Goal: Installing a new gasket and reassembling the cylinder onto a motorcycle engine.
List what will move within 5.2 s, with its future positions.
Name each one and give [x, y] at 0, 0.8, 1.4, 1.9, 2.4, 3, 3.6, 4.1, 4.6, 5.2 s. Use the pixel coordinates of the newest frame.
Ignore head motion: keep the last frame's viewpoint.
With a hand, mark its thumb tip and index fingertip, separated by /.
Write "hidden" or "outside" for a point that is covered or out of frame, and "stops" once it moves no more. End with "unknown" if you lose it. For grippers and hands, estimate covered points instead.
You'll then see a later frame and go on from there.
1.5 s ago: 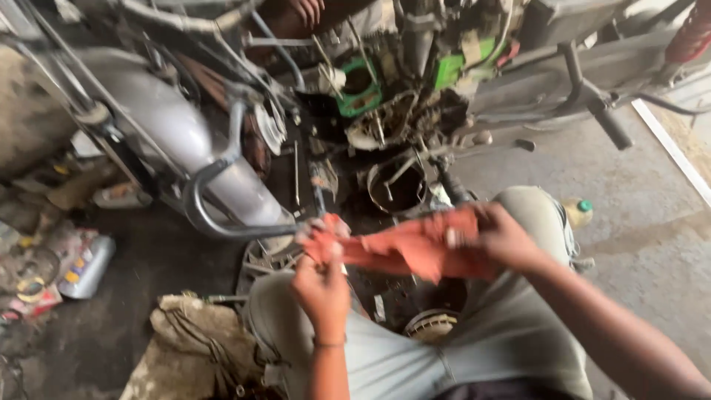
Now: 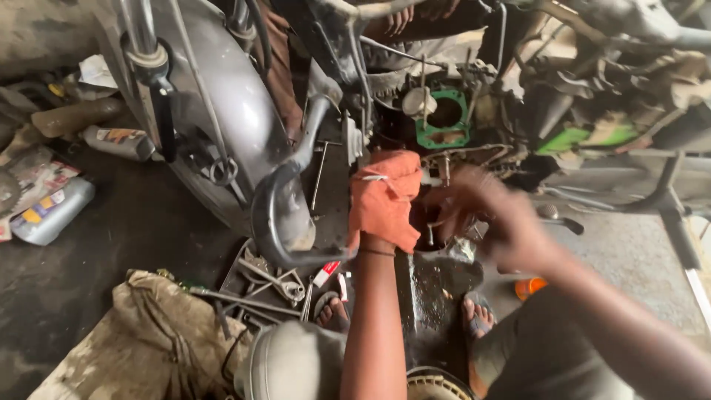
orange cloth rag: [386, 200] [408, 168] [421, 177] [429, 164] [425, 161] [421, 162] [412, 157] [408, 157] [405, 165] [495, 189]
silver engine piston: [419, 103] [430, 119] [434, 115] [441, 112] [446, 114] [439, 115] [438, 115] [428, 120] [425, 118] [469, 96]
left hand: [398, 216]/[421, 205] [369, 162]/[405, 145] [415, 164]/[430, 148] [450, 161]/[444, 146] [441, 150]/[431, 138] [442, 157]/[435, 144] [423, 147]/[422, 151] [373, 156]/[390, 158] [392, 147]/[420, 164] [521, 194]/[507, 168]
right hand: [467, 237]/[434, 194] [439, 132]/[411, 104] [442, 132]/[414, 105] [445, 132]/[432, 109] [451, 135]/[438, 109] [443, 140]/[432, 114] [445, 139]/[434, 112] [441, 140]/[429, 112] [447, 115]/[437, 103] [512, 207]/[519, 169]

